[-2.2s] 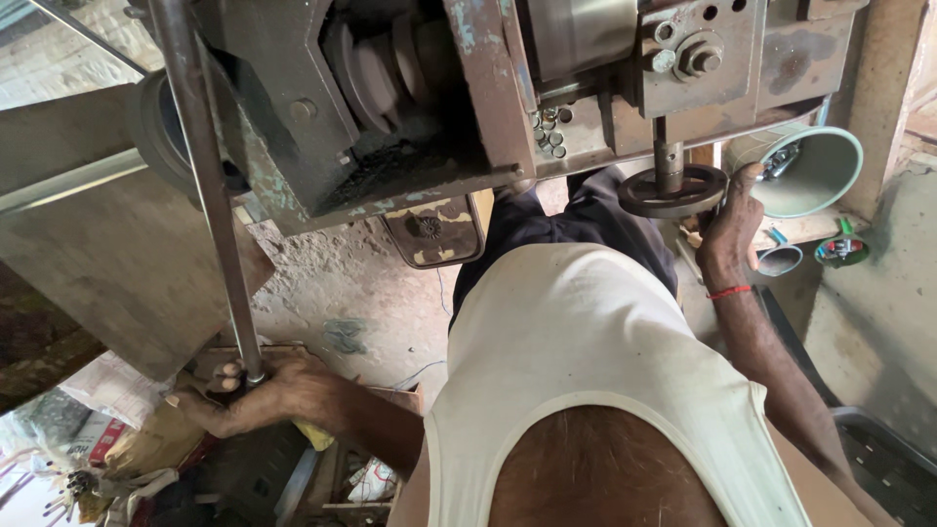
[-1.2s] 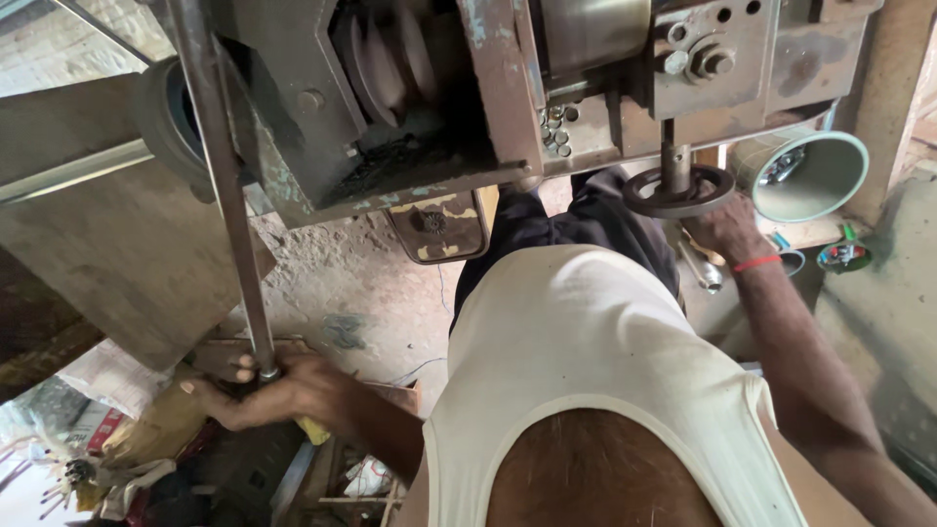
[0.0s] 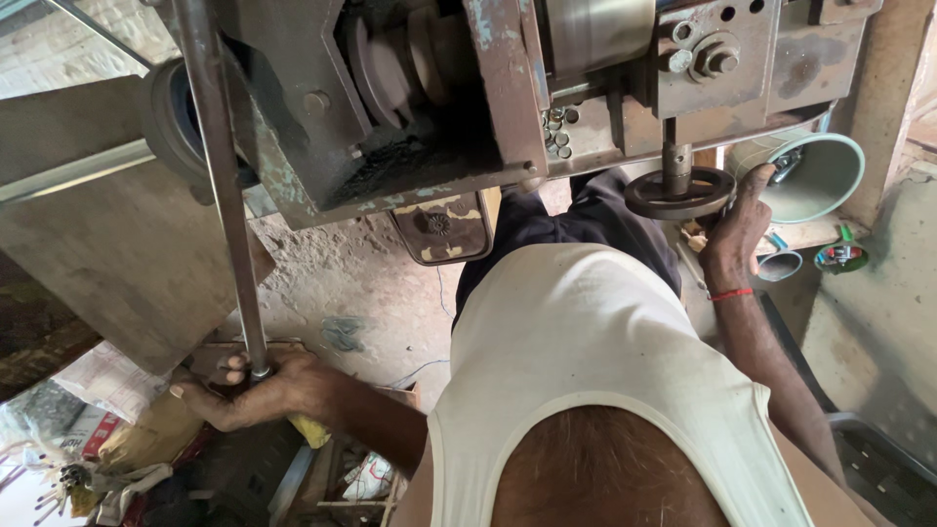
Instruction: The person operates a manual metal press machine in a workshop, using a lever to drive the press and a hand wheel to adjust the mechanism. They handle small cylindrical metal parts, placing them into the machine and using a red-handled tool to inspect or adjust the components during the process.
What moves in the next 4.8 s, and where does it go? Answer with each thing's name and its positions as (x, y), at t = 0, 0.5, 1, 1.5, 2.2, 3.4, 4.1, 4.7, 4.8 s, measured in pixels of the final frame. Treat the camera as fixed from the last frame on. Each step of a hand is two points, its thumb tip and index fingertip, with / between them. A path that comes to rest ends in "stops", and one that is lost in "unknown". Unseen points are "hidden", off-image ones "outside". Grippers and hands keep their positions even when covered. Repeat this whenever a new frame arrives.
left hand: (199, 400)/(189, 371) (205, 391)/(196, 375) (263, 340)/(203, 377) (190, 394)/(193, 375) (196, 399)/(182, 383) (208, 400)/(200, 374) (202, 401)/(197, 384) (201, 404)/(186, 387) (192, 401)/(183, 376)
right hand: (773, 171)/(710, 188) (627, 202)/(632, 191) (645, 208)/(650, 197) (698, 216)/(690, 198) (767, 173)/(706, 190) (674, 211)/(662, 200) (634, 223)/(635, 213) (768, 170)/(706, 190) (766, 170)/(708, 195)

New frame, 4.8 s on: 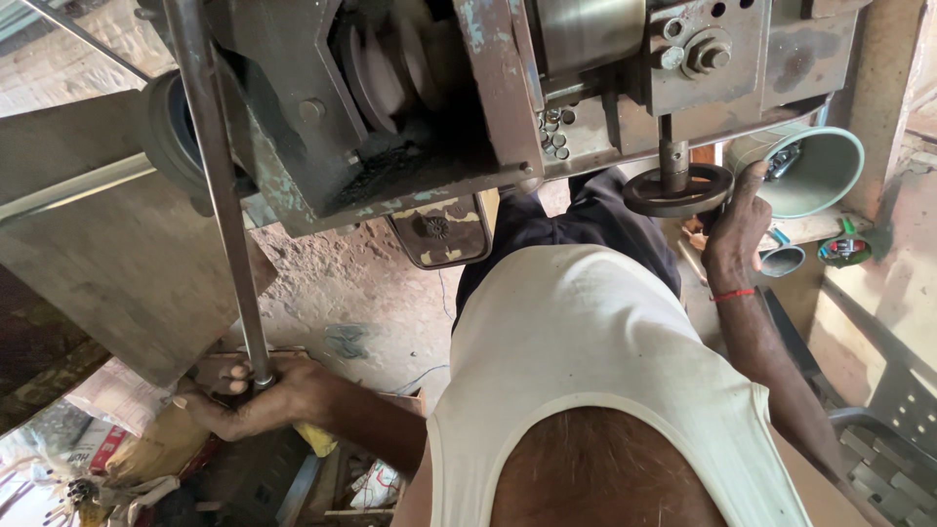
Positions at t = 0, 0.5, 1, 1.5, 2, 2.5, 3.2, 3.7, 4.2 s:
left hand: (194, 407)/(185, 382) (232, 369)/(190, 397) (204, 411)/(191, 389) (193, 406)/(189, 386) (194, 407)/(180, 384) (190, 401)/(186, 376) (203, 414)/(193, 388) (189, 410)/(180, 388) (191, 408)/(183, 385)
right hand: (765, 162)/(708, 189) (700, 210)/(694, 203) (671, 205)/(662, 192) (630, 217)/(633, 196) (767, 166)/(704, 180) (634, 208)/(637, 206) (672, 200)/(670, 187) (650, 193)/(651, 181) (759, 167)/(702, 176)

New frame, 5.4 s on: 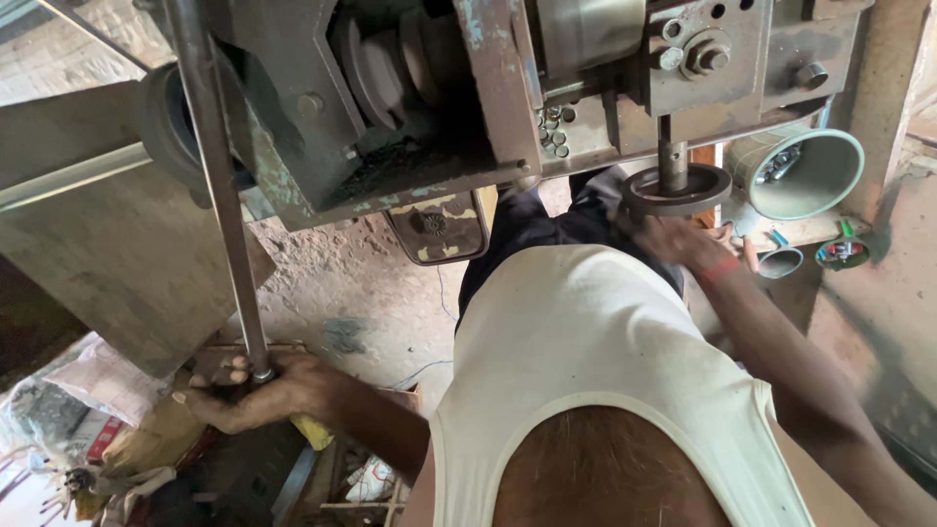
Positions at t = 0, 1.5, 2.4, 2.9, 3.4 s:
left hand: (253, 375)/(198, 392) (195, 412)/(203, 384) (206, 410)/(207, 381) (204, 423)/(181, 399) (184, 410)/(192, 385)
right hand: (631, 218)/(624, 204) (769, 168)/(710, 196) (643, 208)/(649, 198) (700, 223)/(675, 225) (754, 184)/(702, 187)

